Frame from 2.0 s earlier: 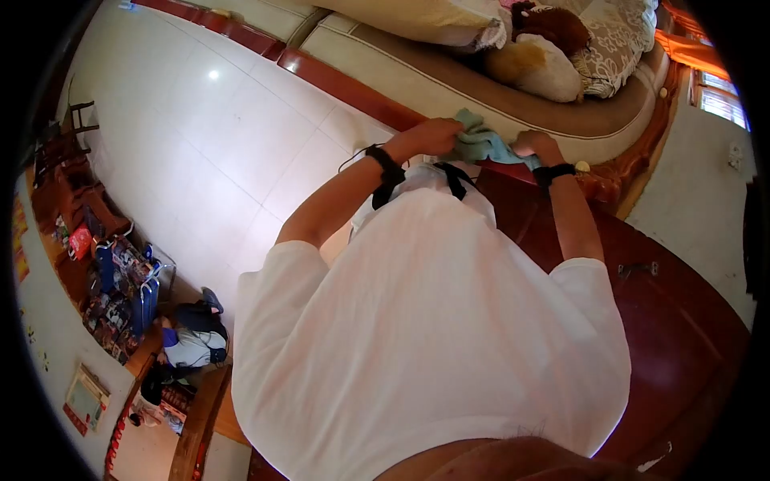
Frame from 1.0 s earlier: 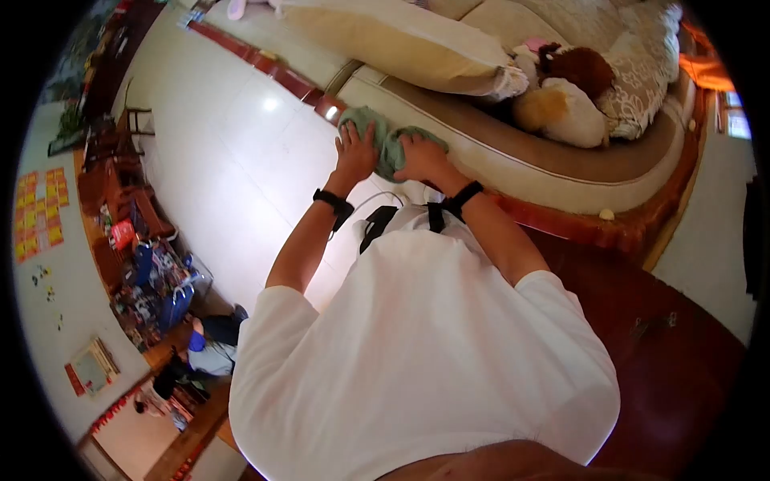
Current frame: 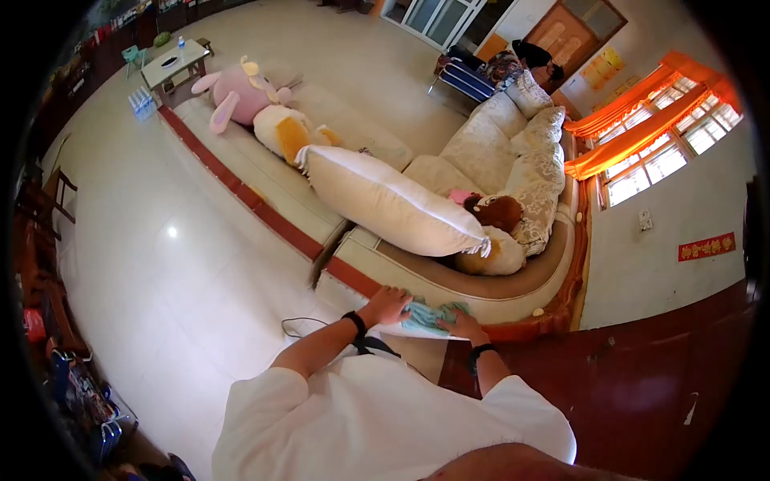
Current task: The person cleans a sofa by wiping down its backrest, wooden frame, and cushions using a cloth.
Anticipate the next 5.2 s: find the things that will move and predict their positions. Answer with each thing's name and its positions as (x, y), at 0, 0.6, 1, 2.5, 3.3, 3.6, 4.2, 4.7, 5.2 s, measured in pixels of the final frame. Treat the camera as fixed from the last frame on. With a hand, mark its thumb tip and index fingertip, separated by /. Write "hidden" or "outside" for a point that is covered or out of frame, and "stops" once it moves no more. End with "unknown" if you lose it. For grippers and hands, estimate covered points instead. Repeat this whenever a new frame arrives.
green cloth: (430, 316) (342, 264) (265, 211) (242, 172) (268, 205) (227, 168) (176, 112) (202, 135) (175, 114)
left hand: (407, 306)/(406, 292) (327, 268)/(332, 262) (254, 220)/(258, 207) (220, 158)/(224, 155) (239, 184)/(248, 186) (200, 149)/(206, 151) (171, 121)/(175, 111) (193, 138)/(201, 130) (170, 106)/(175, 102)
right hand: (435, 318)/(448, 305) (348, 271)/(353, 251) (269, 210)/(273, 198) (256, 169)/(270, 185) (293, 219)/(298, 221) (243, 177)/(252, 177) (172, 117)/(183, 107) (206, 146)/(216, 135) (175, 121)/(188, 114)

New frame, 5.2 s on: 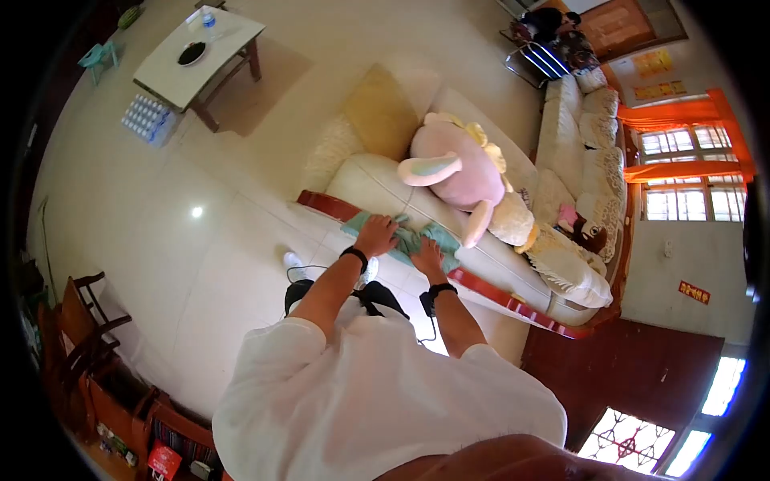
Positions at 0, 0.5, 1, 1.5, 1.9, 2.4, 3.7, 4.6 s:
green cloth: (407, 240) (372, 211) (433, 248) (407, 224) (359, 194) (413, 211) (385, 156) (404, 189)
left hand: (394, 232)/(392, 218) (351, 209)/(345, 199) (408, 251)/(416, 230) (362, 206)/(363, 197) (325, 178)/(328, 170) (392, 206)/(415, 207) (376, 148)/(377, 151) (415, 171)/(418, 176)
right hand: (408, 249)/(420, 231) (363, 227)/(372, 200) (437, 255)/(455, 249) (392, 216)/(411, 220) (337, 189)/(351, 187) (395, 213)/(405, 213) (388, 164)/(397, 171) (384, 192)/(397, 199)

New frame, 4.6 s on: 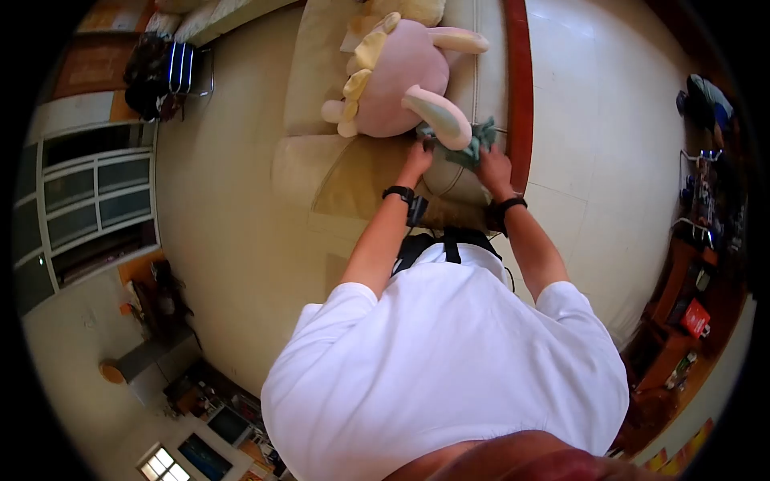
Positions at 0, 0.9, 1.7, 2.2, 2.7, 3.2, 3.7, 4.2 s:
green cloth: (462, 147) (436, 192) (363, 177) (288, 169) (308, 158) (287, 176) (216, 206) (192, 130)
left hand: (436, 143)/(436, 135) (423, 185)/(420, 180) (325, 197)/(322, 187) (272, 202)/(265, 190) (296, 195)/(296, 189) (273, 200)/(275, 200) (214, 218)/(215, 222) (180, 140)/(175, 138)
right hand: (475, 168)/(477, 152) (456, 185)/(446, 174) (352, 189)/(353, 175) (286, 167)/(282, 144) (314, 163)/(319, 142) (278, 191)/(283, 180) (216, 200)/(220, 191) (214, 128)/(219, 121)

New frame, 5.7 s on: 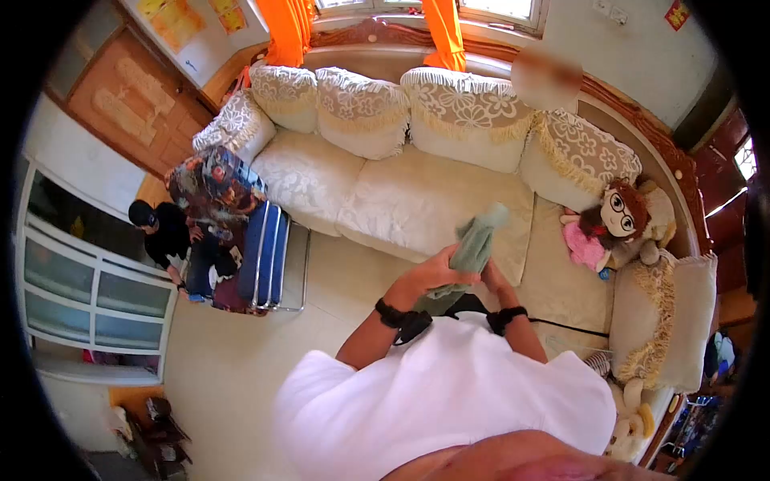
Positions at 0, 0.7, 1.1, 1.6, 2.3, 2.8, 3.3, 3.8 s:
green cloth: (470, 253) (483, 77) (478, 53) (470, 55) (499, 73) (475, 56) (474, 60) (485, 65)
orange curtain: (443, 30) (443, 30) (443, 30) (448, 25) (452, 21) (447, 14) (397, 9) (384, 7)
left hand: (478, 271)/(483, 245) (467, 68)/(470, 62) (450, 31)/(448, 29) (451, 47)/(450, 45) (454, 54)/(452, 49) (453, 53)/(455, 46) (389, 36)/(387, 36) (409, 44)/(404, 41)
right hand: (471, 255)/(464, 248) (505, 74)/(507, 70) (488, 61)/(494, 58) (477, 60)/(485, 53) (502, 66)/(505, 69) (464, 54)/(466, 55) (473, 55)/(477, 53) (495, 57)/(495, 52)

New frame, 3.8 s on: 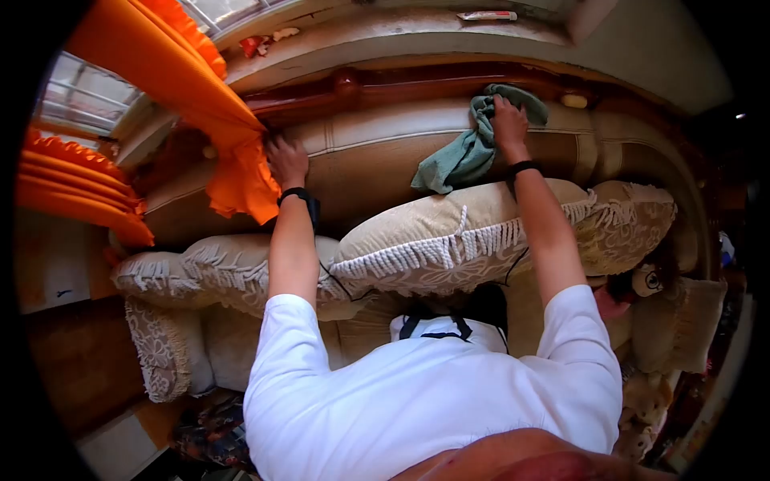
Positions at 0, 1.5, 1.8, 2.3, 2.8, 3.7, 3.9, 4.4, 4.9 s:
green cloth: (478, 141) (446, 152) (457, 114) (426, 108) (408, 88) (490, 72) (518, 73) (451, 78) (527, 76)
orange curtain: (192, 96) (220, 125) stops
right hand: (495, 113)/(492, 98) (461, 152)/(449, 135) (420, 138)/(427, 111) (401, 120)/(395, 105) (395, 81)/(389, 66) (466, 76)/(478, 61) (485, 70)/(499, 57) (443, 99)/(440, 74) (496, 85)/(501, 63)

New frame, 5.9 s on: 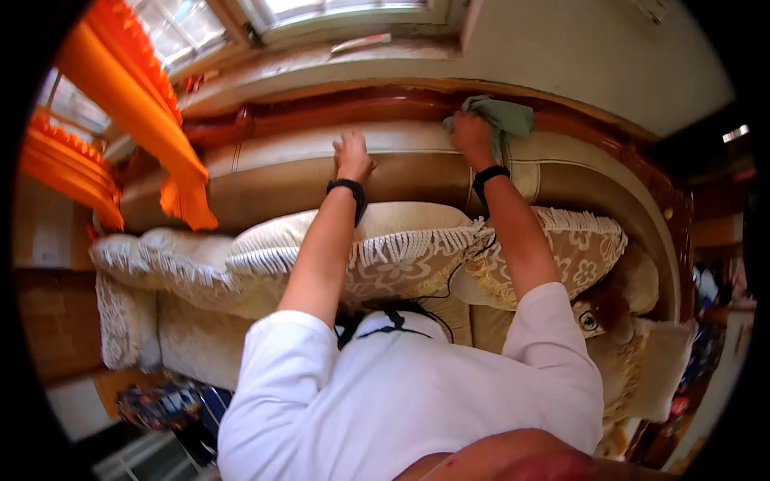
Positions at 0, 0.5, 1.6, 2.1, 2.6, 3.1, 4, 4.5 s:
green cloth: (496, 120) (481, 146) (378, 138) (459, 133) (429, 142) (392, 134) (454, 139) (462, 151)
left hand: (374, 153)/(363, 125) (375, 162)/(360, 133) (375, 173)/(347, 139) (439, 175)/(436, 140) (396, 154)/(385, 131) (395, 150)/(372, 123) (458, 152)/(448, 127) (429, 145)/(427, 116)
right hand: (452, 127)/(452, 116) (466, 148)/(466, 149) (351, 130)/(347, 136) (435, 134)/(449, 127) (401, 118)/(409, 115) (434, 124)/(434, 109) (540, 131)/(559, 131) (538, 129)/(557, 129)

